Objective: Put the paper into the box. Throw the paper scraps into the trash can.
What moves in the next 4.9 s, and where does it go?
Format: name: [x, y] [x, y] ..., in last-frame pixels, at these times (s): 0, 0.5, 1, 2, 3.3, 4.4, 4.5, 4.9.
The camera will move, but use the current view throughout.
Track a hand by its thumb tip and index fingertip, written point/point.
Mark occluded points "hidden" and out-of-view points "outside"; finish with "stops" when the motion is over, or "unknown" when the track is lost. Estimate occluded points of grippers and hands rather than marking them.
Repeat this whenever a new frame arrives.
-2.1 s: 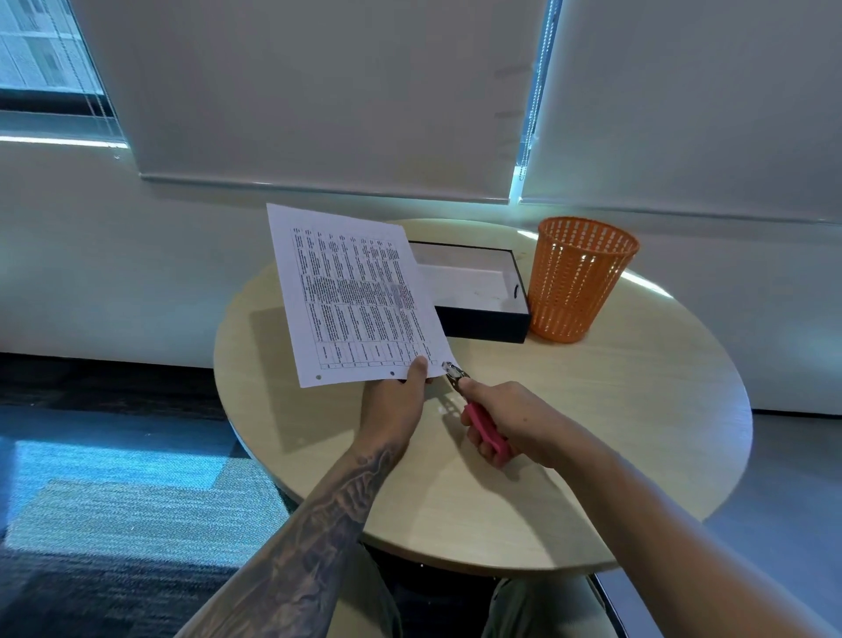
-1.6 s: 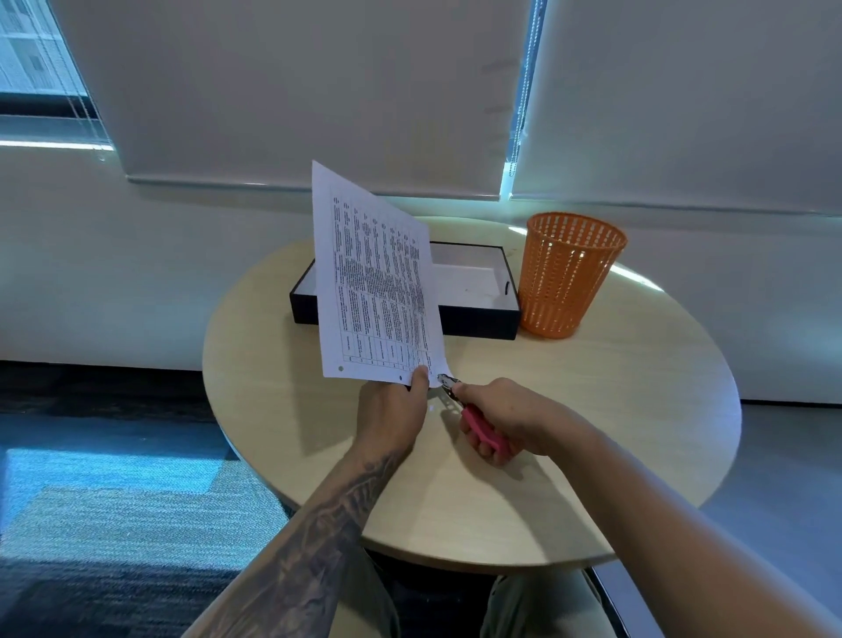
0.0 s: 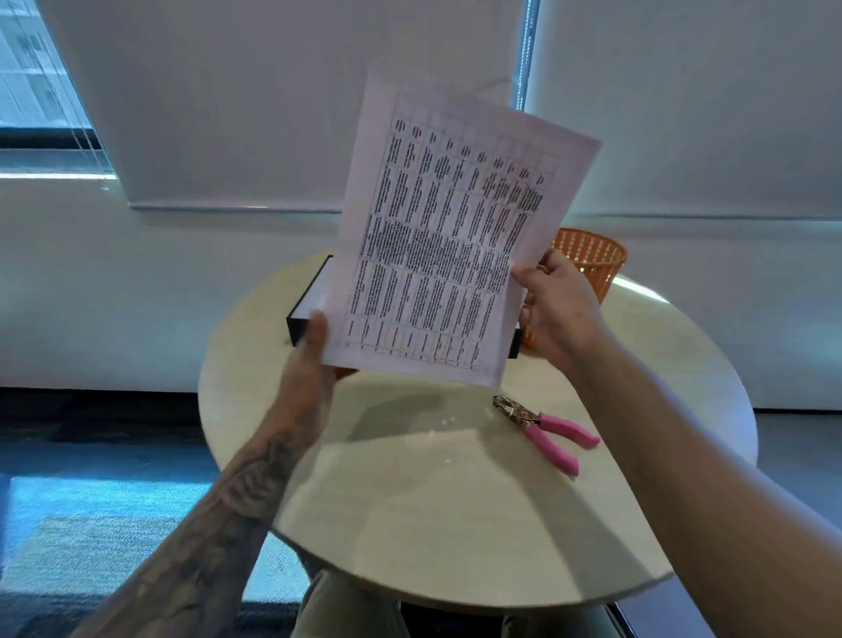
printed white paper: [445, 243] [422, 257] [418, 299] [401, 255] [407, 302] stops
left hand: [336, 308]/[364, 315] [354, 267]/[359, 254] [364, 314]/[364, 304] [292, 250]/[285, 242] [358, 302]/[336, 316] [424, 441]/[441, 439] [420, 433]/[435, 425] [414, 437]/[430, 438]
right hand: [514, 271]/[509, 251] [494, 270]/[486, 262] [475, 311]/[466, 304] [475, 287]/[468, 275] [451, 303]/[468, 309] [466, 436]/[453, 433] [473, 428]/[454, 422] [459, 436]/[446, 438]

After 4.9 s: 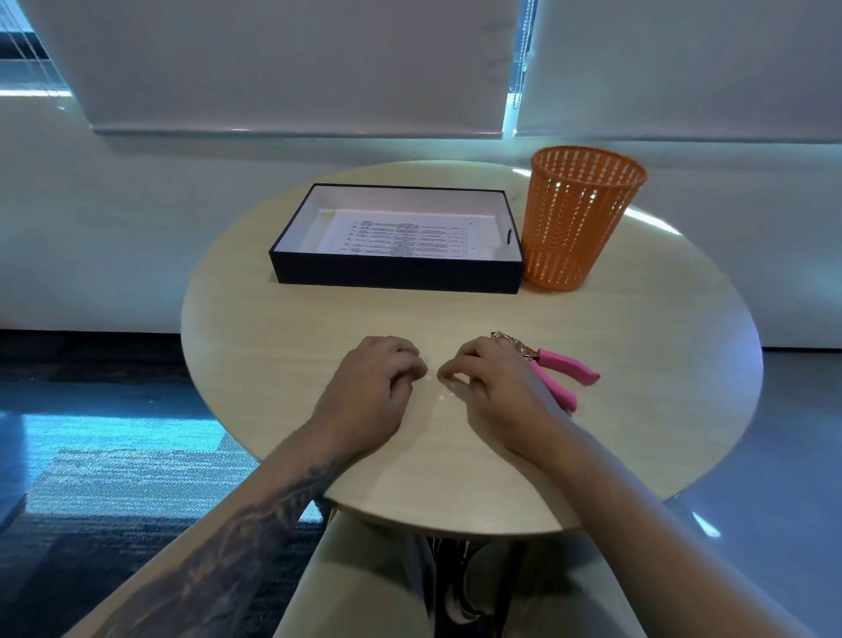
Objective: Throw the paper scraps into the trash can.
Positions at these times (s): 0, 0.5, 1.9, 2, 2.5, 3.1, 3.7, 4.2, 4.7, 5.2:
small white paper scraps: [435, 378] [446, 389] [443, 388] [440, 387] [445, 385] [521, 255] [590, 158] [588, 175] hidden hidden
left hand: [406, 373]/[423, 375] [413, 384]/[434, 389] [416, 370]/[423, 348] [415, 368]/[423, 349] [413, 368]/[422, 350] [464, 268]/[473, 258] [550, 178]/[559, 173] [561, 179]/[561, 165] [565, 181]/[562, 163] [561, 187]/[562, 159]
right hand: [453, 373]/[439, 375] [476, 387]/[452, 393] [437, 384]/[436, 378] [434, 381]/[436, 381] [438, 381]/[447, 390] [522, 249]/[521, 260] [592, 148]/[594, 161] [586, 164]/[589, 166] [586, 174]/[589, 172] [588, 171]/[586, 167]

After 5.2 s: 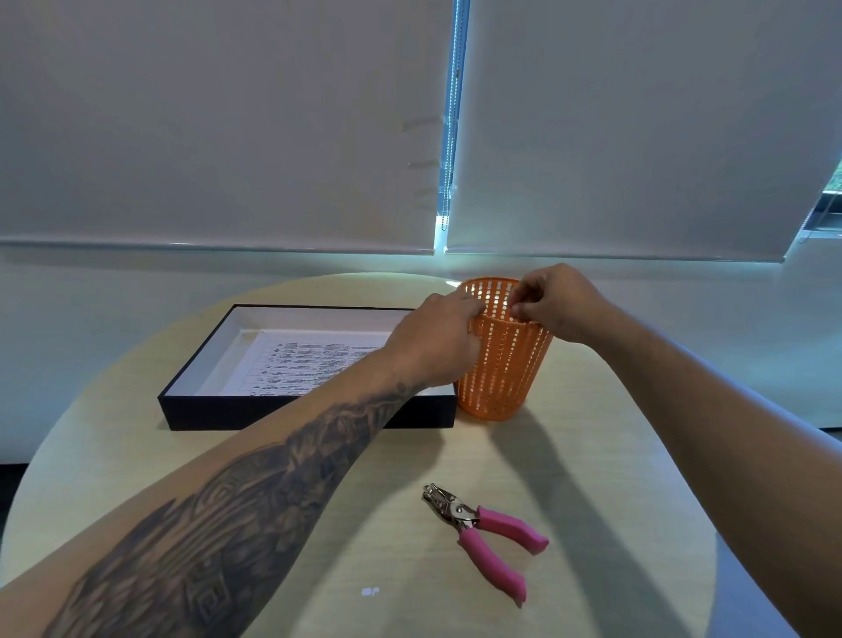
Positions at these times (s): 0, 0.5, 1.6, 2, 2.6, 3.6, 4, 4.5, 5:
tiny white paper scrap: [366, 592] [366, 592] [366, 592] [365, 603] hidden [446, 461] [515, 292] [516, 288] hidden
left hand: [486, 328]/[485, 298] [410, 386]/[421, 356] [347, 522]/[363, 502] [347, 520]/[362, 501] [347, 520]/[362, 504] [371, 467]/[387, 447] [466, 313]/[472, 297] [474, 315]/[485, 303] [475, 324]/[487, 299]
right hand: [512, 306]/[509, 302] [461, 347]/[453, 341] [396, 578]/[376, 569] [375, 589]/[365, 589] [371, 565]/[380, 571] [444, 457]/[449, 473] [510, 286]/[514, 300] [513, 284]/[515, 298] [513, 294]/[513, 292]

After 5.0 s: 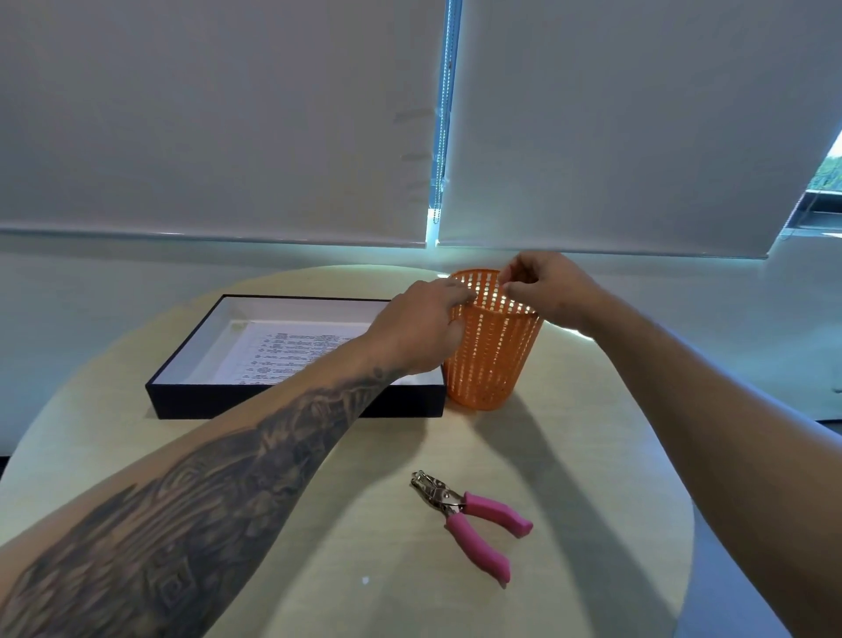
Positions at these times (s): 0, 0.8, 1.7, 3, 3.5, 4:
tiny white paper scrap: [366, 580] [366, 580] [363, 571] [508, 278] hidden hidden
left hand: [463, 313]/[475, 289] [357, 489]/[361, 465] [353, 491]/[360, 461] [481, 311]/[481, 278] [479, 309]/[478, 308] [475, 329]/[474, 283]
right hand: [502, 284]/[501, 283] [386, 556]/[369, 541] [395, 578]/[362, 555] [507, 280]/[510, 278] [511, 293]/[508, 291] [494, 282]/[499, 287]

